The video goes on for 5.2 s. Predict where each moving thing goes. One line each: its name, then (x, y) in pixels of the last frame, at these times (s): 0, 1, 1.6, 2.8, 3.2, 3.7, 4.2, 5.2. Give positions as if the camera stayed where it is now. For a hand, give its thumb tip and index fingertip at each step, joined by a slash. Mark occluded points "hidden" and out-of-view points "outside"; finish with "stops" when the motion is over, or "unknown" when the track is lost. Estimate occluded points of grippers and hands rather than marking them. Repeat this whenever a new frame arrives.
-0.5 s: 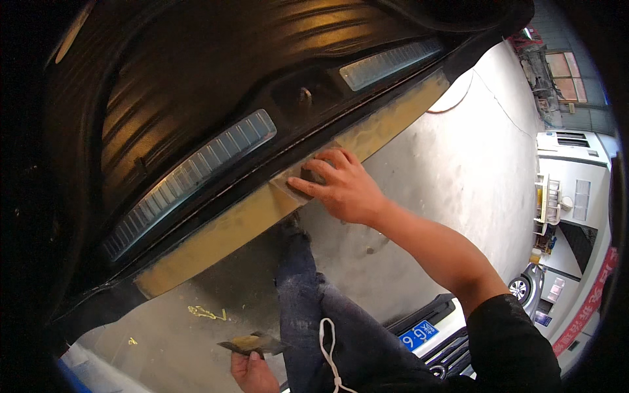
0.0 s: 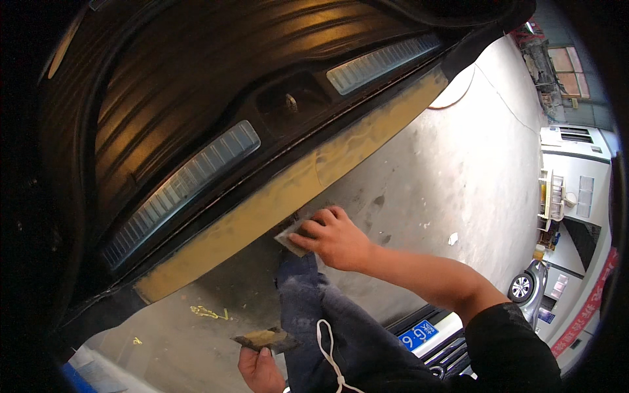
rectangular metal putty scraper: (303, 230) (324, 203) (342, 153) (357, 144) (392, 160) (371, 135) (404, 136) (415, 120)
putty knife with yellow filler: (265, 341) (275, 326) (284, 316) (310, 295) (343, 283) (347, 279) (362, 269) (377, 256)
left hand: (266, 350)/(253, 331) (274, 334)/(258, 314) (284, 323)/(267, 304) (309, 300)/(290, 281) (345, 289)/(323, 272) (350, 286)/(326, 272) (366, 276)/(345, 263) (382, 261)/(359, 250)
right hand: (320, 247)/(294, 234) (338, 225)/(307, 214) (360, 172)/(331, 157) (367, 170)/(345, 150) (401, 180)/(389, 159) (384, 163)/(362, 138) (412, 155)/(397, 135) (425, 140)/(412, 120)

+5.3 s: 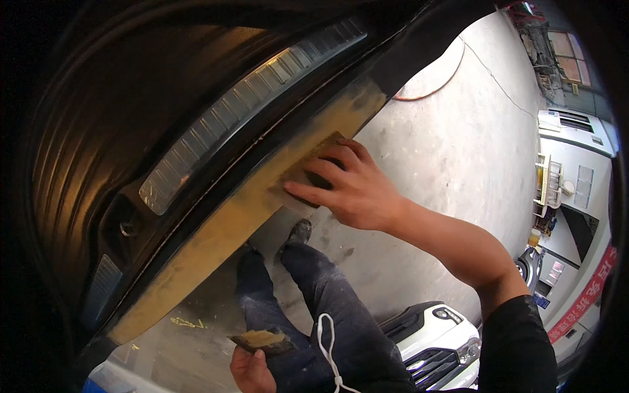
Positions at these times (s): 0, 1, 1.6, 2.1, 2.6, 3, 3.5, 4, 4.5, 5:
rectangular metal putty scraper: (311, 175) (331, 207) (317, 143) (356, 172) (332, 137) (365, 168) (350, 119) (384, 137) (357, 111) (376, 146)
putty knife with yellow filler: (261, 342) (274, 340) (283, 318) (286, 310) (283, 309) (288, 306) (289, 297) (290, 291) (285, 289) (292, 289)
left hand: (261, 352)/(247, 331) (271, 349)/(255, 330) (287, 328)/(268, 307) (287, 322)/(266, 299) (281, 320)/(262, 300) (287, 318)/(269, 295) (291, 308)/(270, 284) (290, 303)/(267, 279) (285, 297)/(263, 278) (292, 295)/(277, 277)
right hand: (332, 200)/(294, 187) (344, 225)/(318, 214) (336, 170)/(297, 163) (375, 193)/(344, 180) (354, 158)/(317, 148) (380, 185)/(351, 174) (367, 141)/(336, 127) (401, 155)/(375, 142) (374, 128)/(345, 113) (393, 163)/(366, 152)

